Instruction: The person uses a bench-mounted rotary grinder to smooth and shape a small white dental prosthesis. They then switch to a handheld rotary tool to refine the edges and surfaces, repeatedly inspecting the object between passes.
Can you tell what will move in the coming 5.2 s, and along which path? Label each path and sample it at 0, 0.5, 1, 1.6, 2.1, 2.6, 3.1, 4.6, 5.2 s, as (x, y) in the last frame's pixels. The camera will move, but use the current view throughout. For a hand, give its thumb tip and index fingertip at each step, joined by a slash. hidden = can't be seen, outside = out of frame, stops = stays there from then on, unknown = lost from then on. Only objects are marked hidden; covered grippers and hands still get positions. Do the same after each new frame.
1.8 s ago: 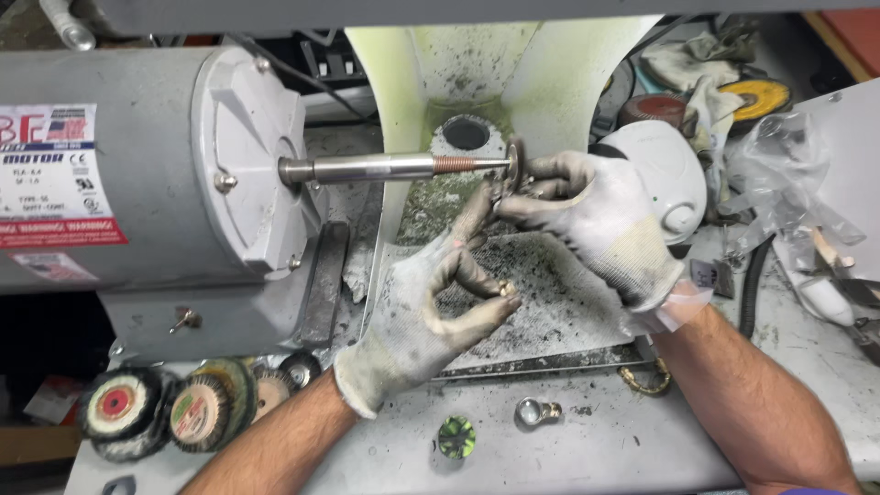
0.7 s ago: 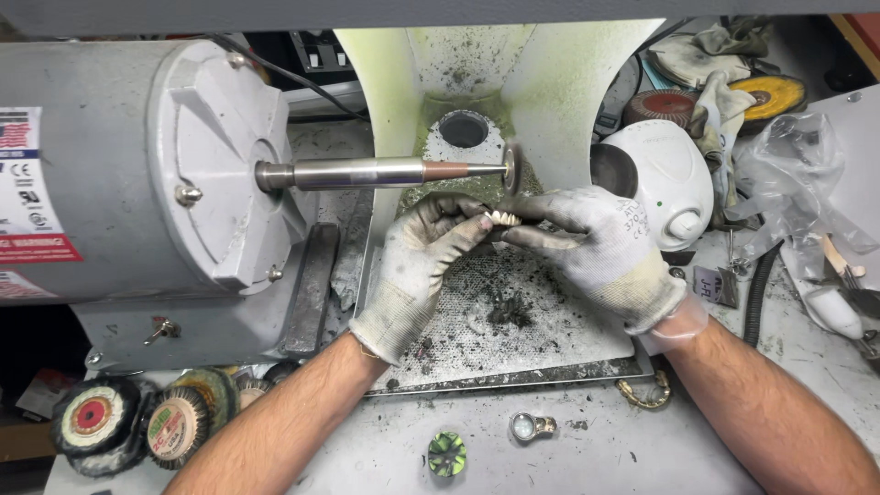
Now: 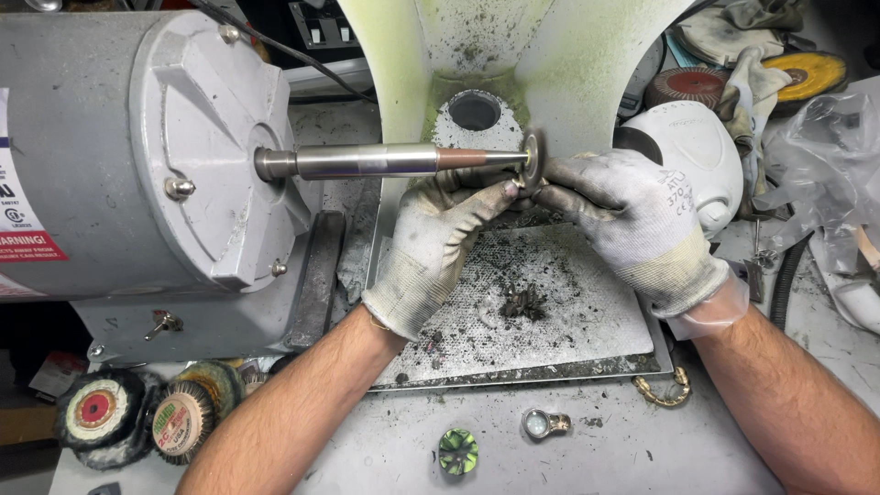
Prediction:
small tooth-row dental prosthesis: (524, 184) (533, 182) (529, 179) (535, 180) (530, 180) (534, 183) (529, 184) (536, 195) (534, 203)
left hand: (515, 187)/(520, 166) (514, 185)/(514, 159) (513, 181)/(511, 163) (523, 181)/(531, 162) (514, 182)/(511, 160) (513, 186)/(508, 162) (513, 189)/(510, 164) (516, 207)/(503, 193) (515, 209)/(501, 191)
right hand: (540, 192)/(530, 177) (544, 189)/(541, 172) (543, 192)/(536, 165) (546, 189)/(542, 171) (543, 194)/(541, 168) (543, 190)/(540, 171) (545, 196)/(545, 170) (544, 207)/(549, 182) (547, 212)/(550, 179)

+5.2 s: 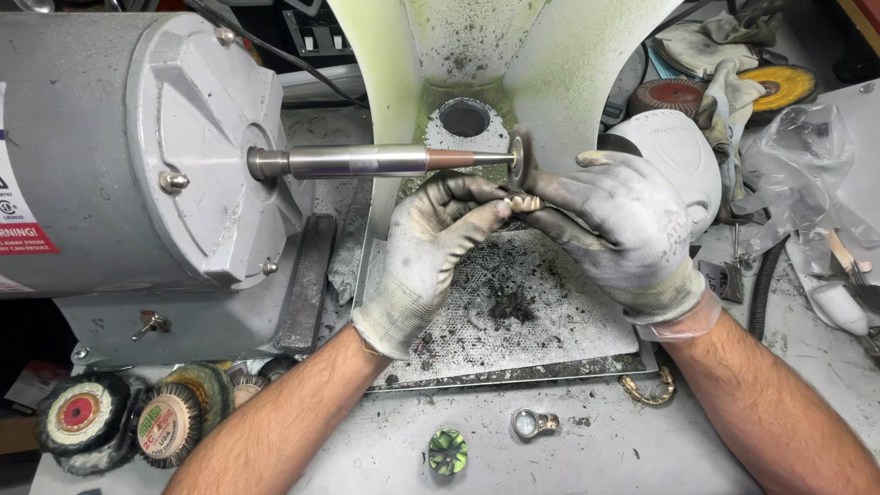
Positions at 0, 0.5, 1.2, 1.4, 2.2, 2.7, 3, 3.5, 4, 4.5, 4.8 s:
small tooth-row dental prosthesis: (523, 203) (518, 178) (521, 175) (518, 178) (522, 178) (516, 202) (504, 214) (517, 195) (514, 185) stops
left hand: (505, 209)/(491, 192) (496, 182)/(500, 162) (496, 184)/(499, 164) (490, 188)/(492, 165) (485, 183)/(498, 172) (497, 223)/(487, 211) (505, 235)/(494, 225) (475, 184)/(495, 183) (495, 186)/(508, 167) (496, 190)/(509, 175) (494, 188)/(506, 175)
right hand: (535, 212)/(538, 180) (529, 184)/(534, 168) (534, 181)/(536, 156) (523, 181)/(529, 180) (532, 182)/(540, 164) (542, 215)/(525, 213) (516, 243)/(511, 212) (532, 198)/(520, 189) (519, 185)/(510, 188) (534, 187)/(513, 190) (534, 183)/(517, 195)

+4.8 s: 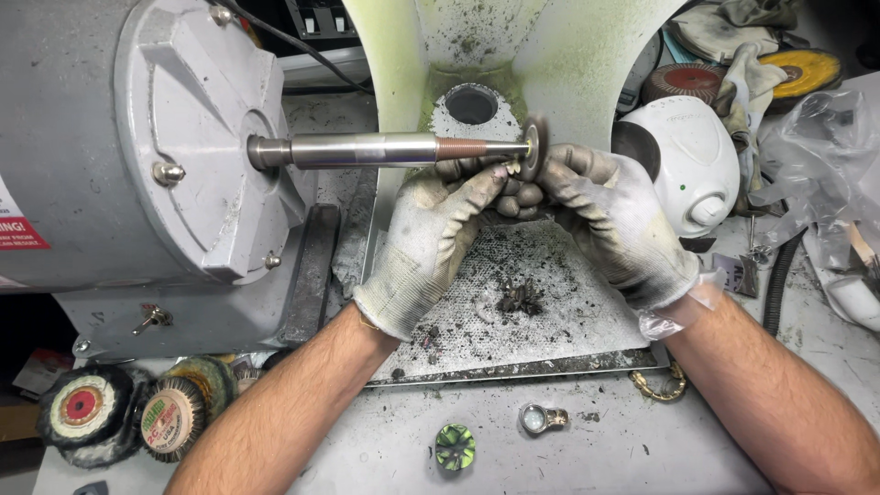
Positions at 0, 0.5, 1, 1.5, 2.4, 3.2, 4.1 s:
small tooth-row dental prosthesis: (520, 166) (521, 172) (520, 173) (521, 169) (564, 220) (555, 213) (547, 223)
left hand: (501, 173)/(514, 159) (502, 178)/(512, 161) (504, 178)/(512, 164) (506, 171)/(519, 164) (536, 227)/(538, 209) (536, 227)/(531, 215) (551, 249)/(540, 215)
right hand: (544, 168)/(525, 181) (544, 172)/(530, 186) (544, 173)/(528, 196) (543, 167)/(528, 188) (586, 217)/(570, 217) (575, 210)/(559, 215) (576, 220)/(559, 206)

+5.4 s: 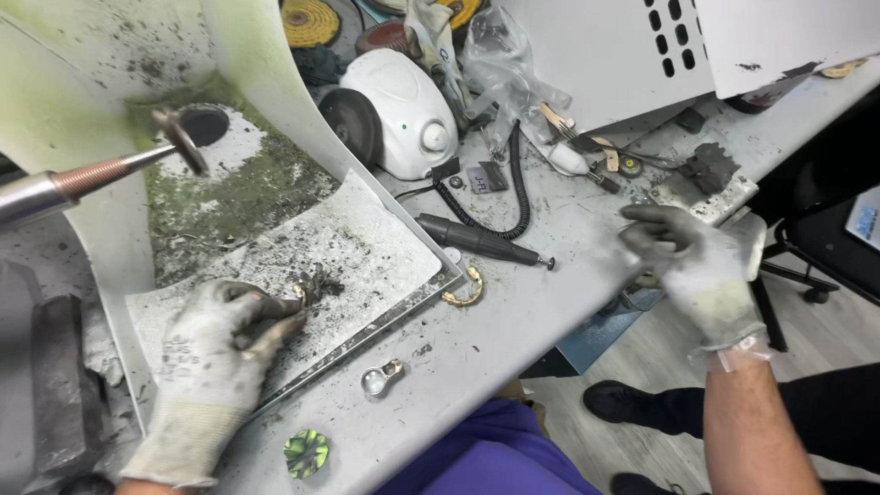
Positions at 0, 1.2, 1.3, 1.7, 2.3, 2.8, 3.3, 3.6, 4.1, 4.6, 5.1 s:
small tooth-row dental prosthesis: (301, 294) (276, 306) (275, 303) (276, 300) (284, 298) (271, 304) (243, 318) (248, 313) (225, 327) stops
dark handheld rotary tool: (481, 242) (564, 291) (570, 294) (612, 280) (646, 189) (667, 217) (594, 276) (606, 275) (614, 279) (476, 269) (520, 199)
dark lump of polishing compound: (325, 285) (325, 285) (325, 285) (325, 285) (325, 285) (325, 285) (325, 285) (325, 285) (325, 285) (375, 250) (390, 262)
left hand: (299, 326)/(285, 314) (259, 336)/(259, 317) (257, 334)/(258, 315) (263, 332)/(262, 313) (266, 332)/(266, 306) (241, 324)/(243, 306) (235, 334)/(234, 315) (245, 332)/(250, 317) (246, 330)/(234, 305) (364, 278)/(342, 251) (383, 285)/(367, 257)
right hand: (625, 236)/(624, 216) (497, 233)/(511, 213) (499, 232)/(512, 197) (522, 204)/(539, 172) (676, 179)/(636, 167) (597, 195)/(597, 167) (536, 239)/(547, 206) (547, 238)/(566, 195) (556, 241)/(576, 205) (397, 247)/(388, 208) (446, 181)/(455, 146)

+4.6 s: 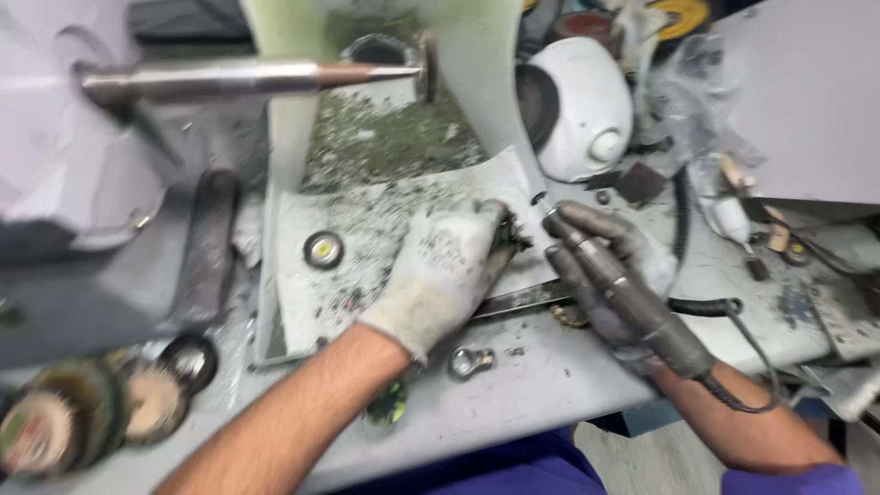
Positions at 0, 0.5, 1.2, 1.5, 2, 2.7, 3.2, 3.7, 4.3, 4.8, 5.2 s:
small tooth-row dental prosthesis: (394, 259) (394, 259) (394, 259) (394, 259) (394, 259) (394, 259) (394, 259) (394, 259) (394, 259) (399, 263) (378, 247)
dark handheld rotary tool: (630, 298) (701, 243) (673, 201) (692, 225) (595, 342) (591, 347) (588, 347) (589, 345) (657, 333) (625, 303) (618, 233)
dark lump of polishing compound: (512, 237) (516, 253) (513, 255) (512, 254) (520, 261) (521, 260) (521, 260) (522, 259) (441, 194) stops
left hand: (509, 261)/(495, 227) (515, 274)/(507, 241) (508, 274)/(501, 242) (505, 274)/(501, 241) (511, 283)/(496, 260) (509, 279)/(496, 263) (509, 280)/(500, 257) (511, 282)/(504, 255) (420, 231)/(408, 198) (404, 277)/(380, 261) (385, 262)/(372, 255)
right hand: (563, 246)/(574, 204) (631, 197)/(662, 165) (640, 154)/(670, 119) (633, 170)/(671, 136) (535, 300)/(544, 254) (531, 297)/(534, 260) (523, 295)/(529, 258) (526, 297)/(530, 255) (599, 277)/(626, 236) (550, 256)/(553, 202) (529, 209)/(519, 166)

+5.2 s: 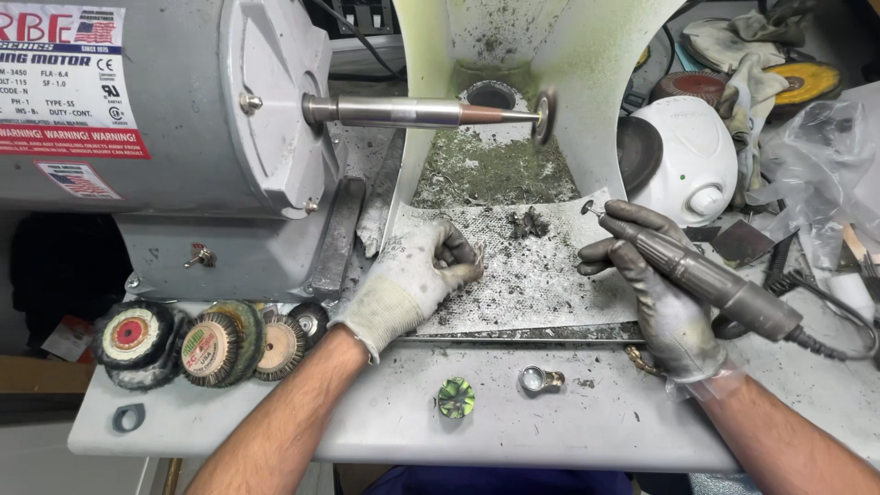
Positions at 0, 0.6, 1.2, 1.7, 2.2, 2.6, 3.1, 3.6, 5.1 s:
small tooth-row dental prosthesis: (480, 254) (586, 278) (590, 254) (678, 263) (672, 265) (584, 257) (558, 216) (532, 208) (533, 210)
dark handheld rotary tool: (704, 279) (702, 301) (685, 314) (741, 335) (739, 335) (628, 322) (718, 267) (680, 195) (637, 197)
left hand: (477, 272)/(467, 264) (537, 266)/(553, 216) (579, 270)/(562, 247) (547, 363)/(559, 343) (537, 306)/(520, 275) (567, 270)/(565, 249) (535, 228)/(538, 206) (520, 219)/(514, 205) (538, 219)/(522, 207)
right hand: (618, 244)/(613, 207) (599, 284)/(608, 225) (590, 265)/(611, 219) (658, 280)/(710, 233) (652, 272)/(698, 231) (571, 280)/(603, 242) (651, 225)/(657, 158) (643, 195)/(605, 193) (606, 192)/(574, 204)

